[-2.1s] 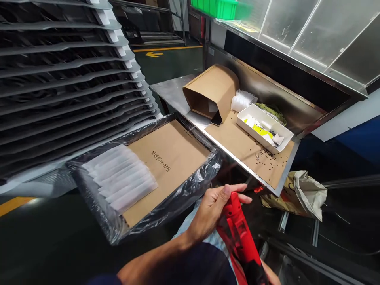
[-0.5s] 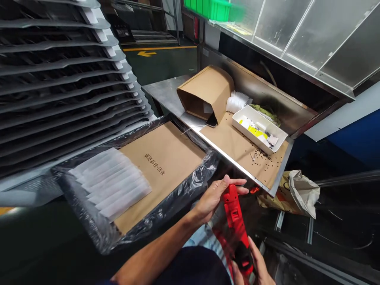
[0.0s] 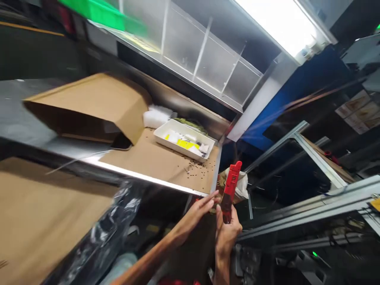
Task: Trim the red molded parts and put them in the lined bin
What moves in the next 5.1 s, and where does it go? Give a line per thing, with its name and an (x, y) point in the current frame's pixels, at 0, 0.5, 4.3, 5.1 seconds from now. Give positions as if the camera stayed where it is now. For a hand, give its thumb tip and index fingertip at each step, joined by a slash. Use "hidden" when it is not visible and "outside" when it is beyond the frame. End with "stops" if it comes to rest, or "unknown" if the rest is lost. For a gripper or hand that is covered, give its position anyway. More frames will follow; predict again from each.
red molded housing with black grip: (230, 190) (251, 205) (142, 152) (142, 152)
left hand: (216, 199)/(220, 191) (243, 223)/(247, 213) unknown
right hand: (218, 206)/(225, 203) (240, 219)/(243, 217) unknown

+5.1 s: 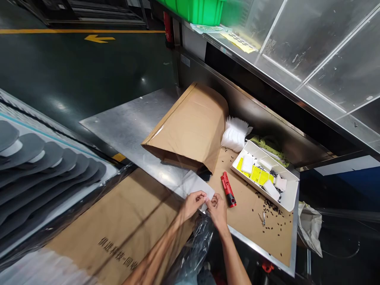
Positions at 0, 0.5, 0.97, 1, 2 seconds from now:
red molded housing with black grip: (228, 190) (228, 190) (228, 190) (228, 190) (229, 230)
white foam sleeve: (199, 188) (200, 188) (199, 195) (198, 194) (209, 191)
left hand: (207, 197)/(206, 200) (206, 205)/(202, 207) (202, 193)/(210, 191) (202, 192)/(209, 190) (215, 190)/(221, 188)

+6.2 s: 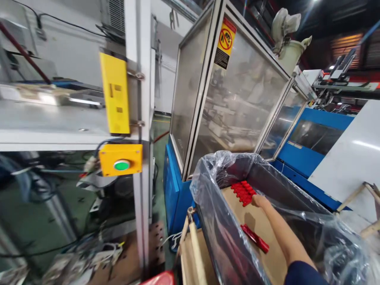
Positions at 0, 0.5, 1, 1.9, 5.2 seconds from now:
plain red molded housing: hidden hidden (256, 186) (179, 237) outside

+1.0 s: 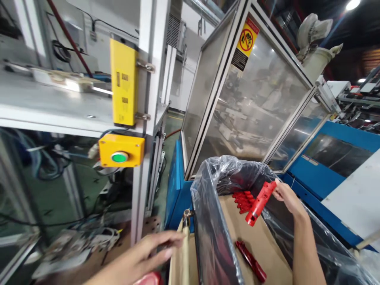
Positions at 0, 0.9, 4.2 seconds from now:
plain red molded housing: (261, 203) (159, 255) outside
left hand: (174, 247)/(179, 234) (145, 237)/(177, 239) unknown
right hand: (275, 179)/(279, 195) (173, 198)/(181, 230) outside

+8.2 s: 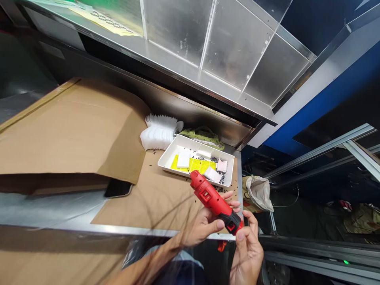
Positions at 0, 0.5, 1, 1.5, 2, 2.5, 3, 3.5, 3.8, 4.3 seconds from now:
red molded housing with black grip: (216, 203) (213, 190) (208, 187) (210, 206) (206, 180) (209, 183) (220, 168) (207, 157) (204, 168) (208, 169)
left hand: (224, 223)/(234, 190) (225, 206)/(233, 197) (220, 199)/(227, 185) (222, 208)/(231, 197) (215, 189)/(220, 177) (212, 185)/(221, 178) (220, 180)/(221, 170) (212, 167)/(212, 165) (202, 159)/(210, 171) (207, 165)/(211, 168)
right hand: (237, 231)/(232, 241) (229, 209)/(227, 200) (225, 199)/(223, 194) (224, 199)/(221, 195) (228, 201)/(226, 201) (217, 202)/(219, 194) (227, 201)/(228, 197) (205, 207)/(204, 203) (210, 203)/(209, 198) (217, 198)/(215, 194)

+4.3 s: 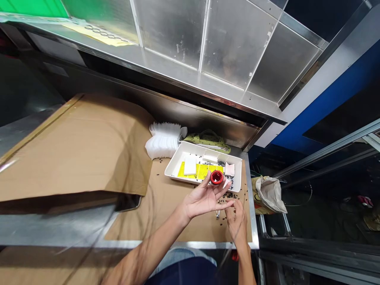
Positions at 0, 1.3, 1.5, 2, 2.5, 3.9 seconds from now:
red molded housing with black grip: (217, 178) (215, 187) (218, 186) (224, 184) (219, 181) (221, 179)
left hand: (215, 174)/(220, 177) (229, 202)/(235, 186) (231, 200)/(236, 184) (231, 195)/(237, 183) (224, 191)/(231, 177) (219, 181)/(232, 179)
right hand: (228, 206)/(225, 202) (239, 199)/(232, 191) (240, 200)/(235, 193) (236, 207)/(233, 199) (240, 212)/(240, 199) (249, 209)/(249, 198)

